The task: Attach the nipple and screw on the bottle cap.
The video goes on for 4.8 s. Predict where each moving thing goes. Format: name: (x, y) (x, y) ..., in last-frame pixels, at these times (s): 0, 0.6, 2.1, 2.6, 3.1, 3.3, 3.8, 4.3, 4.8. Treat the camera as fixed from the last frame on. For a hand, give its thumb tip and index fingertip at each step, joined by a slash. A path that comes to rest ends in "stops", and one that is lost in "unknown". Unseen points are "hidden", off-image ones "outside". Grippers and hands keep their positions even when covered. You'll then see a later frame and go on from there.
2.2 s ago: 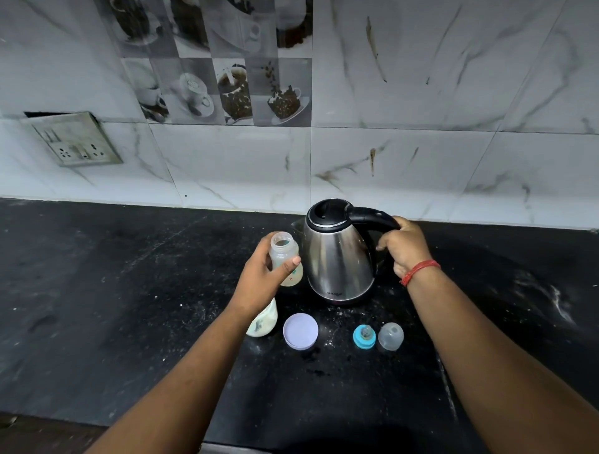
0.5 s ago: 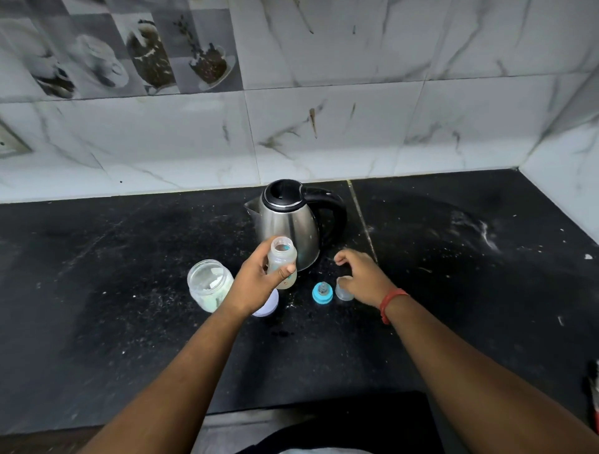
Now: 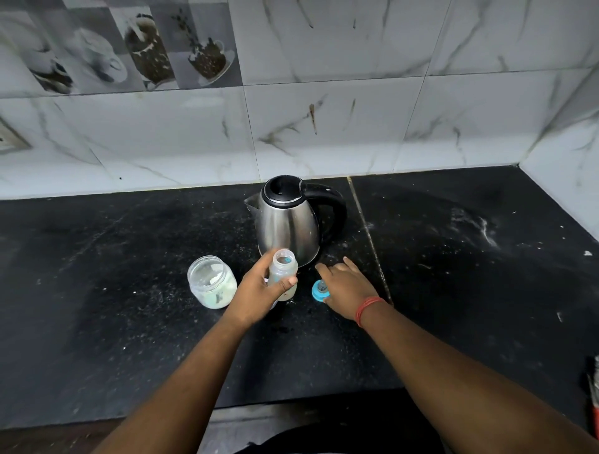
clear printed baby bottle: (284, 274) (273, 267) (264, 240) (265, 235) stops
blue ring with nipple: (320, 290) (309, 242) (270, 219) (270, 212) stops
left hand: (294, 278)/(291, 254) (288, 270)/(280, 246) (284, 244)/(275, 217) (283, 236)/(273, 207) (282, 236)/(273, 207) (284, 236)/(276, 208) (284, 234)/(274, 203) (283, 232)/(273, 201) (284, 233)/(277, 205)
right hand: (324, 296)/(317, 262) (307, 254)/(308, 233) (258, 235)/(277, 214) (269, 228)/(268, 191) (265, 231)/(267, 196) (252, 231)/(270, 204) (271, 229)/(269, 193) (274, 225)/(271, 180) (254, 230)/(277, 179)

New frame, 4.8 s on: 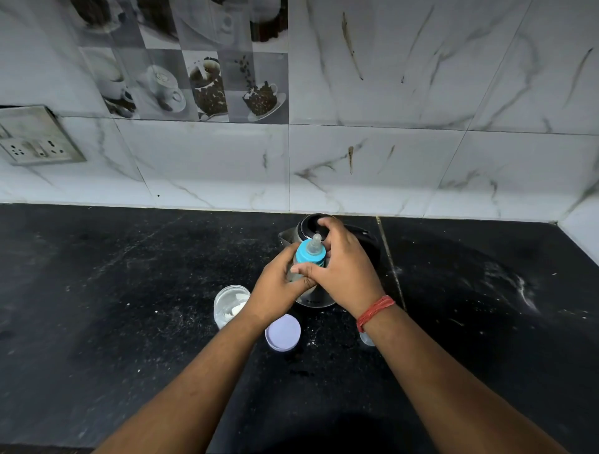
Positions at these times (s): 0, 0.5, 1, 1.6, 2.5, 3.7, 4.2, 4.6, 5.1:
clear printed baby bottle: (300, 273) (302, 271) (302, 271) (313, 266) (313, 265) (312, 251) (327, 276) (317, 254) (307, 253)
blue ring with nipple: (312, 252) (312, 251) (311, 251) (321, 244) (319, 240) (324, 224) (329, 236) (324, 224) (316, 227)
left hand: (320, 274)/(314, 245) (322, 274)/(315, 244) (321, 273)/(315, 242) (330, 268)/(325, 236) (332, 264)/(322, 231) (335, 253)/(326, 223) (341, 268)/(340, 242) (335, 251)/(325, 222) (323, 254)/(311, 223)
right hand: (291, 269)/(318, 220) (301, 262)/(317, 228) (307, 263)/(317, 225) (304, 259)/(318, 221) (321, 252)/(322, 214) (316, 237)/(326, 209) (326, 240)/(306, 218) (321, 231)/(321, 204) (310, 237)/(318, 211)

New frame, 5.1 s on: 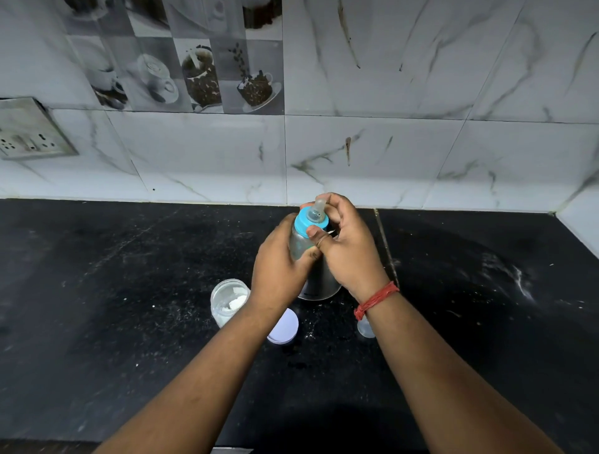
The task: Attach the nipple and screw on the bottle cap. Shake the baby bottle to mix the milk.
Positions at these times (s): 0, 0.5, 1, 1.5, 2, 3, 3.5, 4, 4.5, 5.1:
clear printed baby bottle: (303, 246) (308, 293) (320, 323) (320, 327) (321, 326) (315, 311) (319, 306) (340, 298) (360, 285) (374, 261)
blue ring with nipple: (312, 220) (318, 275) (326, 309) (326, 312) (324, 312) (329, 300) (331, 293) (352, 272) (380, 254) (406, 235)
clear plastic bottle cap: (365, 328) (365, 328) (365, 328) (365, 328) (376, 322) (350, 290) (352, 283) (373, 265) (411, 260) (447, 253)
left hand: (319, 247)/(307, 216) (320, 297)/(318, 269) (325, 336)/(322, 306) (329, 337)/(327, 306) (330, 335)/(326, 306) (333, 324)/(327, 292) (339, 317)/(329, 289) (340, 283)/(349, 268) (313, 268)/(299, 234) (313, 266)/(292, 223)
right hand: (306, 230)/(314, 203) (308, 290)/(313, 259) (316, 320)/(321, 297) (319, 329)/(324, 295) (369, 334)/(367, 308) (336, 304)/(331, 277) (332, 298)/(339, 257) (336, 294)/(360, 241) (355, 275)/(385, 226) (384, 243)/(426, 212)

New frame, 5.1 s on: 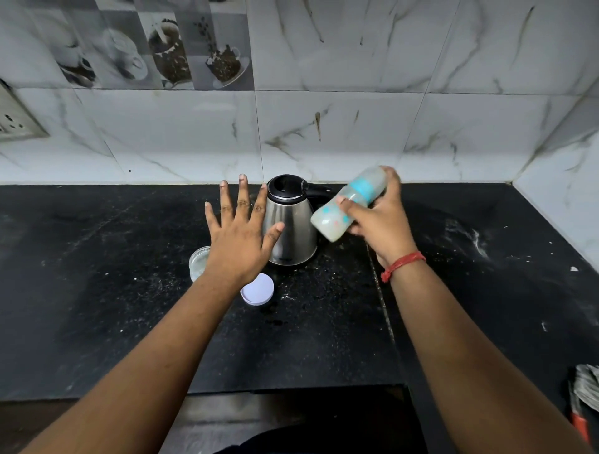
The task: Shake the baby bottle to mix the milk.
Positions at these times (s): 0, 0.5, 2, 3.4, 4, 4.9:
clear printed baby bottle: (336, 216) (339, 202) (326, 214) (333, 178) (336, 166) (317, 187)
blue ring with nipple: (362, 190) (372, 182) (346, 183) (364, 156) (366, 147) (334, 155)
clear plastic bottle cap: (373, 180) (387, 175) (354, 171) (376, 145) (378, 137) (339, 141)
left hand: (279, 221)/(260, 184) (275, 216)/(255, 180) (277, 210)/(259, 171) (281, 197)/(263, 162) (281, 190)/(264, 156) (270, 182)/(252, 149)
right hand: (343, 197)/(381, 169) (339, 189)/(381, 164) (327, 187)/(364, 152) (335, 161)/(372, 137) (335, 153)/(372, 130) (317, 160)/(349, 128)

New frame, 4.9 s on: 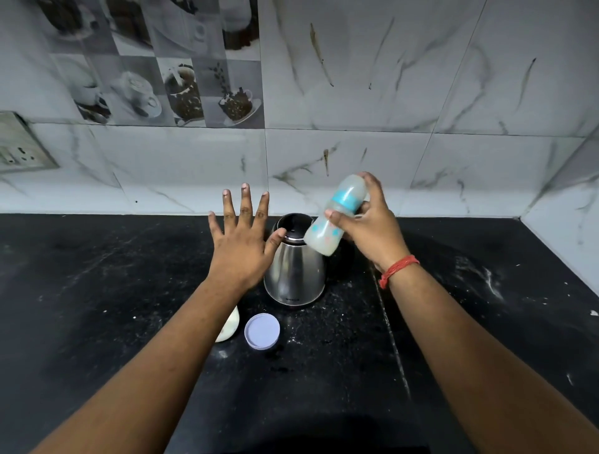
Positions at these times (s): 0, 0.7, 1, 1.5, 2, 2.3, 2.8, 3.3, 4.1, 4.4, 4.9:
clear printed baby bottle: (328, 231) (349, 202) (331, 226) (348, 202) (329, 221) (338, 205) (346, 191) (334, 215) (334, 216) (339, 207) (352, 187)
blue ring with nipple: (346, 200) (384, 187) (353, 195) (382, 183) (352, 190) (366, 180) (383, 173) (358, 187) (356, 185) (363, 181) (387, 169)
clear plastic bottle cap: (353, 188) (398, 181) (361, 184) (396, 176) (361, 177) (379, 170) (399, 165) (369, 174) (366, 173) (375, 170) (402, 161)
left hand: (281, 227)/(262, 192) (283, 228)/(265, 192) (283, 228)/(266, 192) (286, 225)/(268, 189) (285, 227)/(268, 190) (285, 226)/(267, 190) (287, 220)/(267, 184) (288, 219)/(270, 182) (289, 220)/(271, 183) (289, 216)/(272, 180) (291, 214)/(273, 178)
right hand: (329, 206)/(361, 174) (348, 194)/(390, 171) (337, 200)/(373, 169) (349, 190)/(391, 167) (336, 193)/(371, 163) (345, 186)/(386, 159) (354, 177)/(397, 155) (343, 189)/(381, 162) (344, 187)/(379, 156) (346, 190)/(380, 159) (358, 178)/(397, 150)

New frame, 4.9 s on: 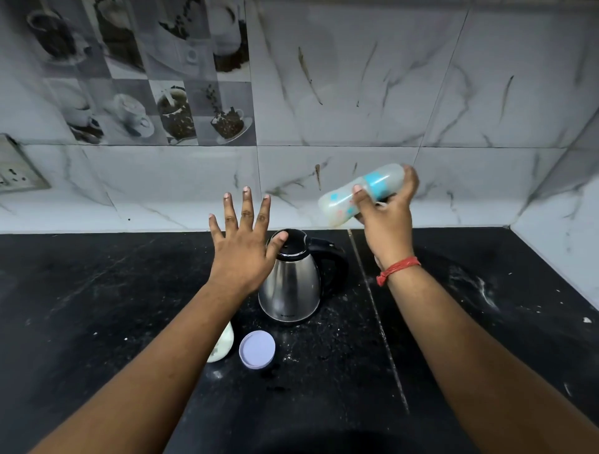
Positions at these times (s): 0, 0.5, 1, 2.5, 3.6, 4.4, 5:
clear printed baby bottle: (343, 203) (327, 239) (335, 222) (325, 243) (331, 218) (337, 286) (337, 327)
blue ring with nipple: (376, 184) (341, 206) (357, 195) (334, 210) (348, 184) (344, 262) (340, 318)
clear plastic bottle cap: (390, 177) (347, 194) (368, 184) (338, 197) (355, 170) (348, 248) (343, 309)
left hand: (283, 231)/(265, 195) (286, 235)/(269, 198) (285, 234)/(267, 197) (287, 234)/(271, 198) (283, 233)/(267, 198) (296, 299)/(281, 265) (296, 339)/(282, 308)
right hand: (349, 194)/(385, 166) (329, 212)/(357, 176) (341, 205)/(371, 172) (329, 216)/(347, 177) (338, 199)/(354, 159) (329, 278)/(356, 231) (330, 329)/(346, 301)

